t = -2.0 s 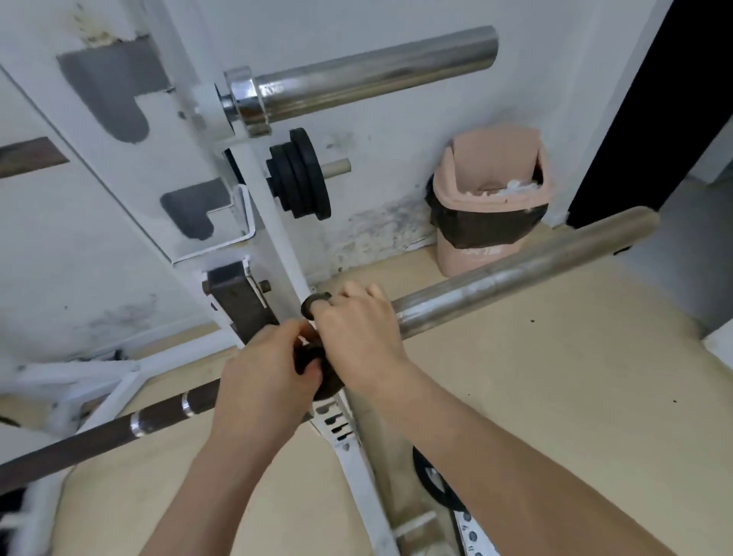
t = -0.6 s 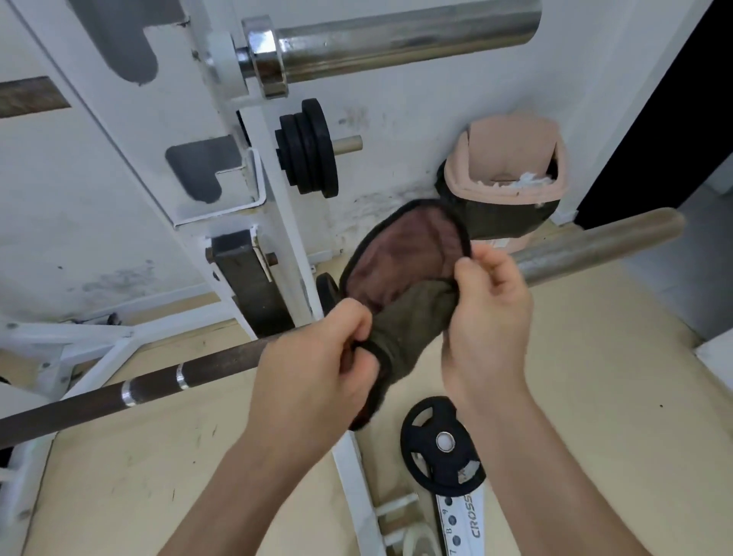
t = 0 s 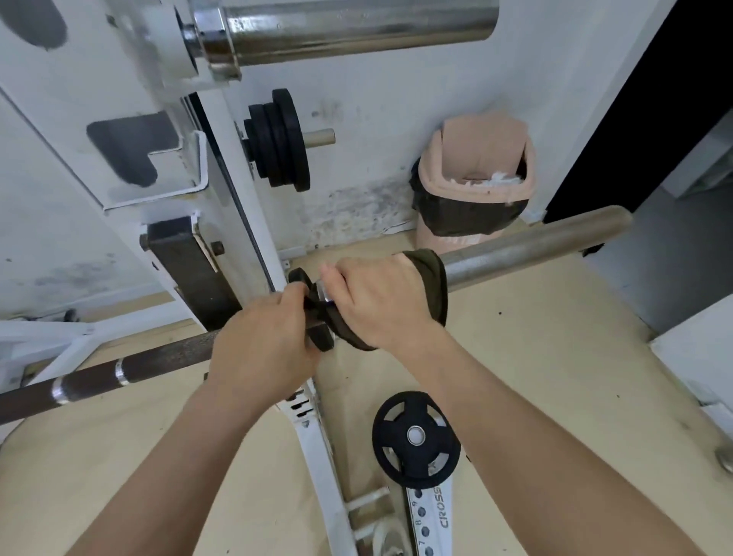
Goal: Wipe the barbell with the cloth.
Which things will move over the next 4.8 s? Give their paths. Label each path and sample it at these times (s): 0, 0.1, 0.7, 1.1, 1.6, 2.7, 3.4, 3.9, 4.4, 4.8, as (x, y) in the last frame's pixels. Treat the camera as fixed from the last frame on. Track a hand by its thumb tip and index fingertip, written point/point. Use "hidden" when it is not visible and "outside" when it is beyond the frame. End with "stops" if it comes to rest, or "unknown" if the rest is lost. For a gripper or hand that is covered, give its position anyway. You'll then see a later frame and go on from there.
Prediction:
dark olive cloth: (412, 292) (393, 304) (461, 276) (468, 275) (511, 260) (473, 270) (418, 296) (434, 287) (445, 285) (418, 272)
left hand: (306, 335)/(303, 303) (304, 336)/(296, 324) (374, 326)/(350, 267) (368, 326)/(351, 270) (373, 306)/(368, 279) (388, 324)/(377, 285) (368, 338)/(351, 286) (367, 341)/(352, 290) (370, 337)/(340, 272) (376, 340)/(360, 262)
right hand: (329, 269)/(331, 276) (331, 258)/(350, 282) (414, 261)/(411, 264) (414, 256)/(411, 267) (467, 242)/(456, 241) (401, 260)/(397, 269) (345, 259)/(356, 277) (363, 291)/(363, 274) (368, 257)/(380, 283) (373, 271)/(377, 273)

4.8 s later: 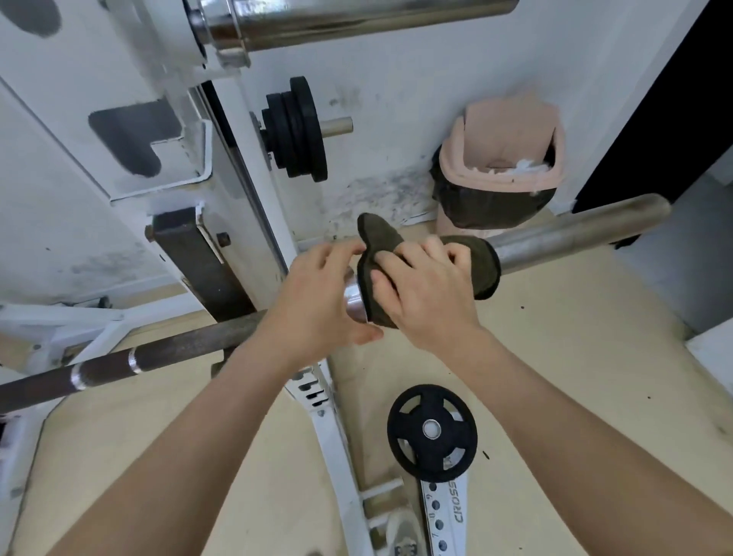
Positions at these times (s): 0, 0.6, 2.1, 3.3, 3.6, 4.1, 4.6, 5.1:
dark olive cloth: (429, 264) (464, 278) (568, 241) (357, 322) (362, 343) (373, 269) (394, 275) (385, 290)
left hand: (384, 333)/(370, 253) (372, 324)/(356, 277) (398, 302)/(395, 277) (370, 300)/(362, 258) (344, 326)/(342, 251) (353, 324)/(328, 268) (347, 324)/(334, 289) (348, 323)/(336, 297)
right hand: (383, 263)/(388, 265) (375, 265)/(381, 265) (617, 208)/(621, 225) (368, 303)/(365, 297) (359, 330)/(344, 316) (333, 243)/(343, 280) (323, 255)/(332, 239) (332, 299)/(335, 264)

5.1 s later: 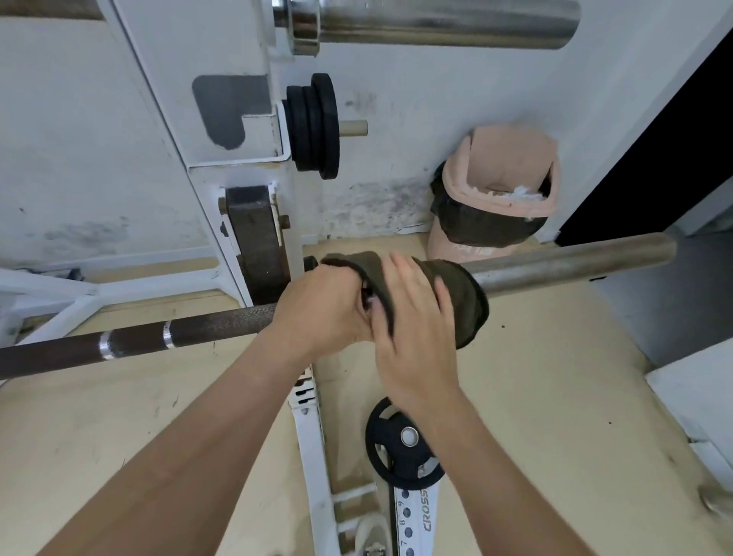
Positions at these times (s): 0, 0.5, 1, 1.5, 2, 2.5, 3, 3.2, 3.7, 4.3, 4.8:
dark olive cloth: (429, 292) (375, 339) (387, 344) (424, 258) (460, 289) (512, 273) (575, 250) (652, 221) (608, 292) (653, 259) (603, 259)
left hand: (385, 321)/(374, 294) (404, 309)/(394, 261) (403, 322)/(388, 276) (399, 309)/(393, 286) (414, 315)/(395, 266) (419, 305)/(423, 271) (460, 304)/(449, 284) (470, 299)/(461, 247) (472, 285)/(446, 271) (475, 280)/(459, 257) (484, 280)/(462, 257)
right hand: (379, 295)/(378, 261) (404, 298)/(377, 278) (444, 296)/(393, 278) (397, 271)/(381, 249) (417, 264)/(404, 281) (477, 249)/(473, 276) (563, 242)/(549, 242) (635, 238)/(669, 229) (634, 228)/(586, 249) (656, 227)/(626, 232) (605, 314)/(605, 234)

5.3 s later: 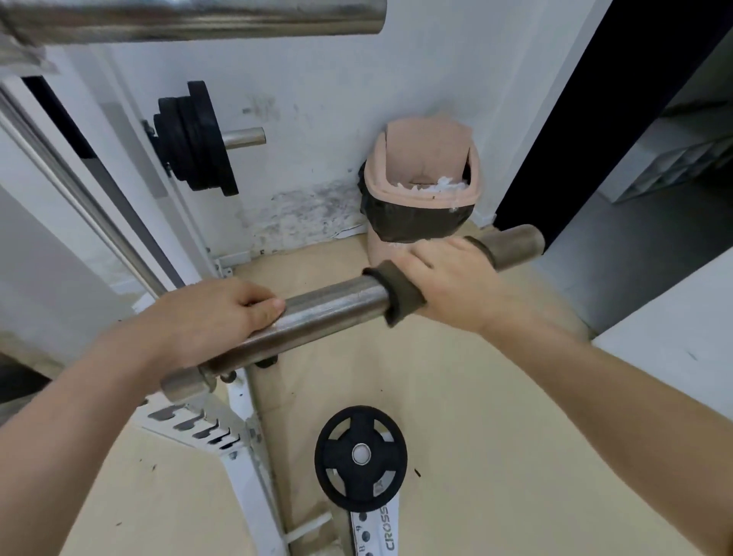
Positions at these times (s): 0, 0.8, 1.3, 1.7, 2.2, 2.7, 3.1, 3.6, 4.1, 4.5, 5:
dark olive cloth: (418, 281) (358, 303) (304, 321) (103, 344) outside outside outside outside hidden hidden hidden
left hand: (286, 284)/(280, 310) (252, 270)/(228, 292) (217, 249)/(234, 281) outside outside outside outside outside unknown
right hand: (399, 294)/(399, 258) (291, 354)/(287, 301) (239, 351)/(227, 325) (123, 267)/(96, 308) outside outside outside outside unknown

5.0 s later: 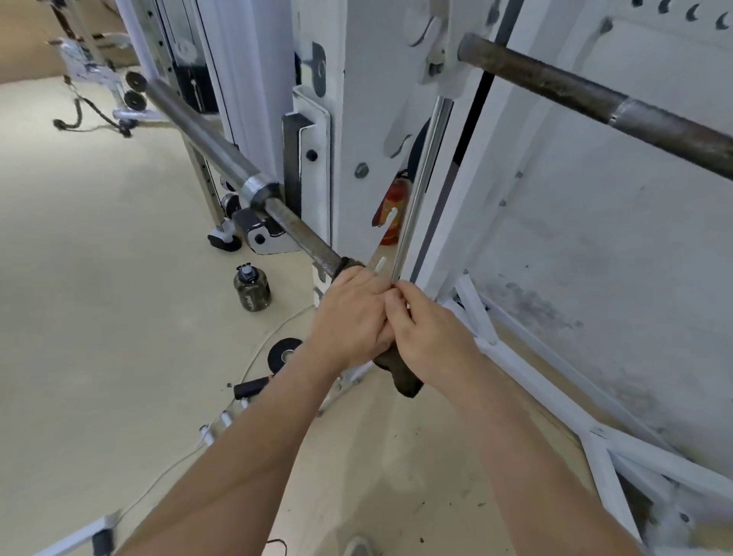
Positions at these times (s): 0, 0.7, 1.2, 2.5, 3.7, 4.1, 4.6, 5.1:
dark olive cloth: (384, 344) (293, 242) (187, 107) (206, 145) (166, 99) (225, 160) (270, 148) (269, 165)
left hand: (403, 299)/(390, 309) (293, 195)/(301, 202) (219, 110)/(233, 103) (249, 161)/(256, 155) (192, 94)/(207, 113) (259, 167)/(267, 183) (253, 164)/(273, 188) (262, 153)/(262, 184)
right hand: (387, 288)/(384, 286) (304, 204)/(296, 185) (223, 148)/(214, 134) (233, 149)/(254, 114) (209, 127)/(237, 130) (242, 148)/(248, 150) (277, 180)/(262, 173) (267, 211)/(303, 237)

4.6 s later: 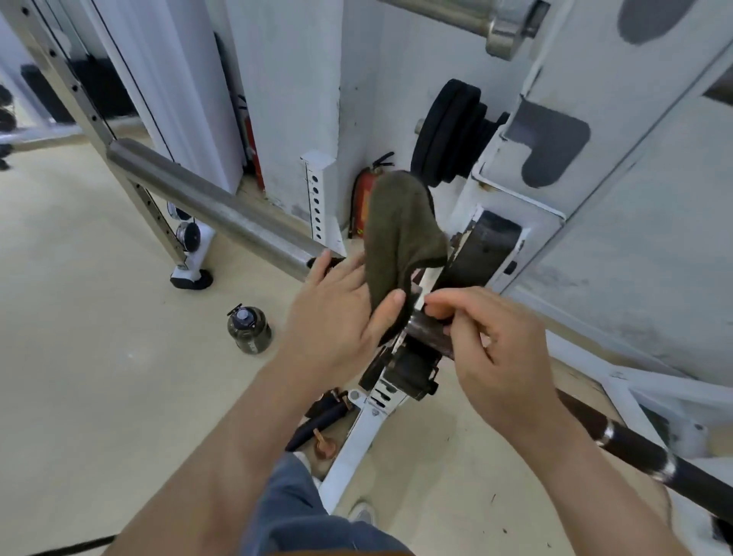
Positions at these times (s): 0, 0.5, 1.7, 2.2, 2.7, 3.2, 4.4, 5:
dark olive cloth: (395, 246) (400, 271) (325, 252) (317, 244) (266, 220) (324, 266) (206, 192) (165, 170)
left hand: (402, 288)/(395, 293) (394, 261)/(385, 295) (312, 226)/(314, 247) (293, 209)/(289, 245) (278, 222)/(282, 217) (323, 272)/(343, 277) (195, 161)/(205, 173) (152, 141)/(181, 153)
right hand: (460, 312)/(424, 302) (441, 352)/(475, 362) (349, 311)/(372, 230) (360, 308)/(369, 227) (353, 310)/(359, 215) (348, 312)/(339, 217) (264, 261)/(284, 195) (227, 240)/(237, 230)

